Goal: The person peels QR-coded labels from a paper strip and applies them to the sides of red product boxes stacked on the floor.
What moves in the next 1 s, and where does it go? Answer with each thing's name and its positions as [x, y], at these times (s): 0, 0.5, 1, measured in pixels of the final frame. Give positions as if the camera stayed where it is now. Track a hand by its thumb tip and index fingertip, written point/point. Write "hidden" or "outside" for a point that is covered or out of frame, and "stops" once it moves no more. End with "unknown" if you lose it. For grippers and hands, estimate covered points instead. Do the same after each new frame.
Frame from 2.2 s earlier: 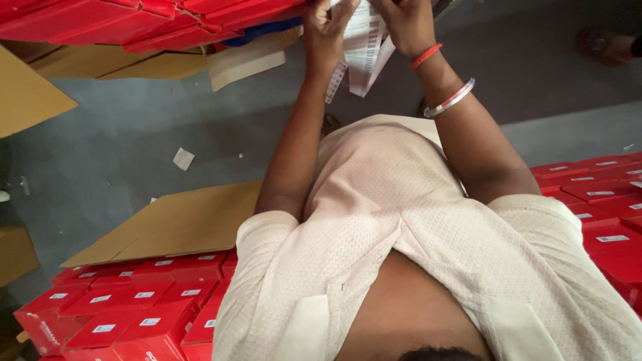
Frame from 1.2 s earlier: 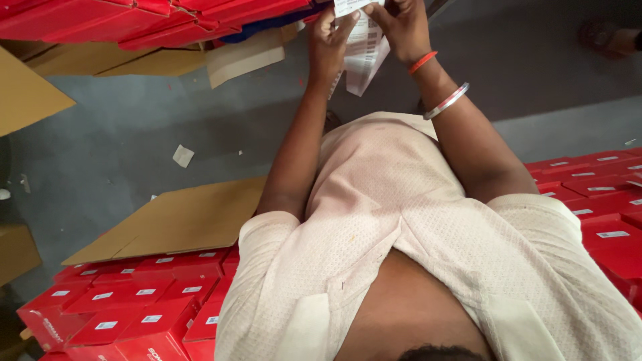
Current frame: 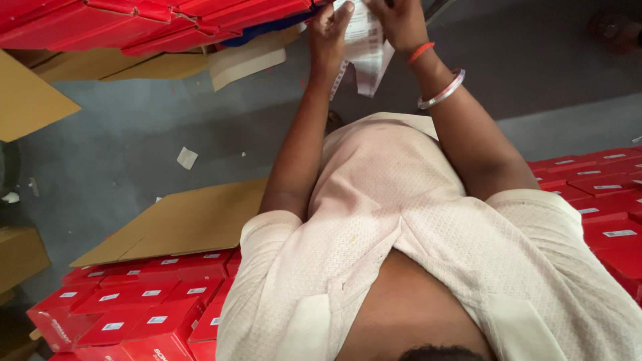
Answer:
left hand: [349, 7]/[354, 8] [356, 20]/[359, 15] [355, 12]/[357, 24]

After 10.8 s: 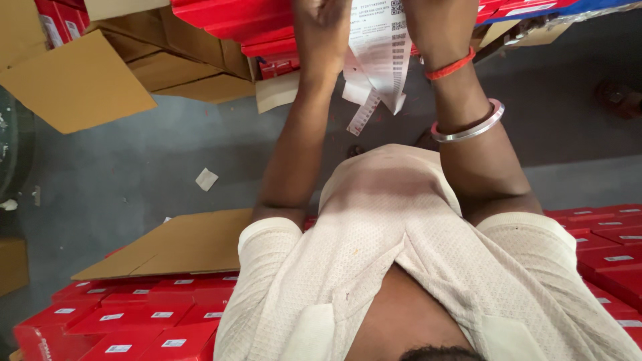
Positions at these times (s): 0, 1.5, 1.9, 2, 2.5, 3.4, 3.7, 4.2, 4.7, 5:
white strip of QR-coded labels: [378, 48] [375, 57] [377, 56] [374, 54] [356, 77] [377, 56] [378, 53] [379, 61] [373, 64] [373, 56]
left hand: outside/[346, 0] [359, 4]/[354, 17] outside/[352, 22] outside/[349, 25] [340, 34]/[343, 52] [371, 19]/[373, 9] [366, 4]/[371, 7] [368, 21]/[368, 21] [365, 32]/[367, 25] [363, 24]/[363, 35]

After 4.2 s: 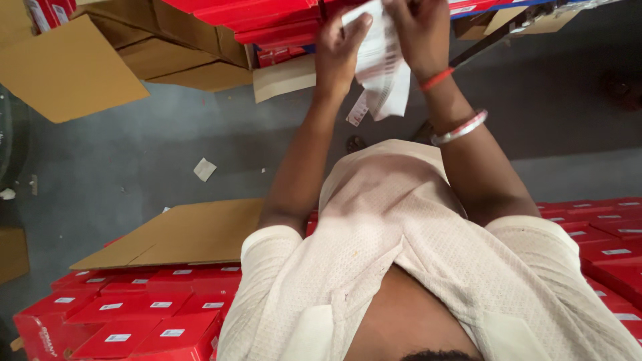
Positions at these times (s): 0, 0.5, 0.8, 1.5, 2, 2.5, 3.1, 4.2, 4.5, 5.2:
left hand: [368, 17]/[368, 17] [365, 28]/[367, 21] [363, 20]/[363, 31] [363, 26]/[362, 24] [363, 35]/[364, 28] [361, 29]/[365, 44] [368, 29]/[370, 30] [365, 29]/[364, 39] [369, 40]/[369, 42] [366, 36]/[366, 42]
right hand: outside/[400, 11] [382, 25]/[389, 32] [383, 20]/[387, 22] [381, 6]/[397, 29] [376, 36]/[380, 34] [380, 29]/[390, 39] [385, 23]/[391, 33] [381, 24]/[393, 43] [379, 31]/[393, 41] [379, 30]/[389, 40]

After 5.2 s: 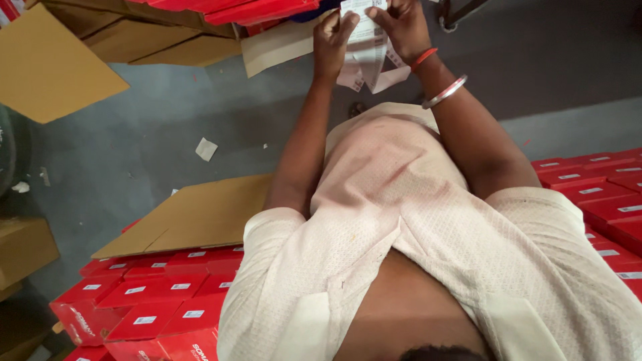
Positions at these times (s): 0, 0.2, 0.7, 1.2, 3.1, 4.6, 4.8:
white strip of QR-coded labels: [366, 42] [366, 41] [362, 34] [361, 76] [281, 16] [286, 23] [282, 31]
left hand: [355, 18]/[356, 24] [359, 12]/[358, 20] [347, 3]/[347, 15] [349, 70]/[352, 68] outside outside outside
right hand: [367, 10]/[379, 20] [371, 6]/[375, 12] outside/[377, 3] [363, 69]/[367, 68] outside unknown

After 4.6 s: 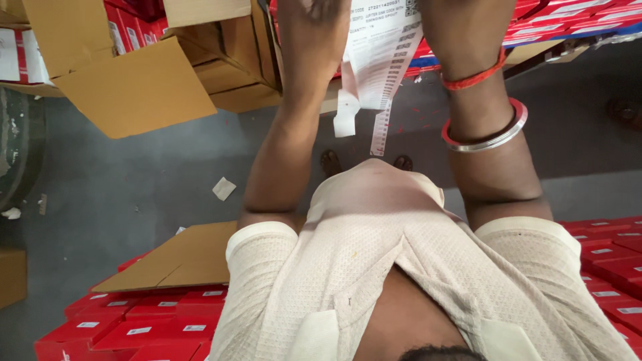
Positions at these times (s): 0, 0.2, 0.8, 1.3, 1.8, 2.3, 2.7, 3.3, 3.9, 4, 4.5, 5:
white strip of QR-coded labels: [381, 50] [380, 56] [382, 66] [385, 65] [379, 72] [377, 68] [374, 70] [380, 71] [380, 77] [378, 86] [380, 82] [380, 80]
left hand: outside outside/[360, 7] [369, 8]/[364, 27] [373, 24]/[371, 38] [368, 45]/[372, 41] [357, 25]/[356, 60] [365, 51]/[369, 53] [365, 50]/[368, 68] [370, 53]/[373, 53] [368, 61]/[372, 61] [373, 64]/[375, 64] [373, 45]/[369, 67]

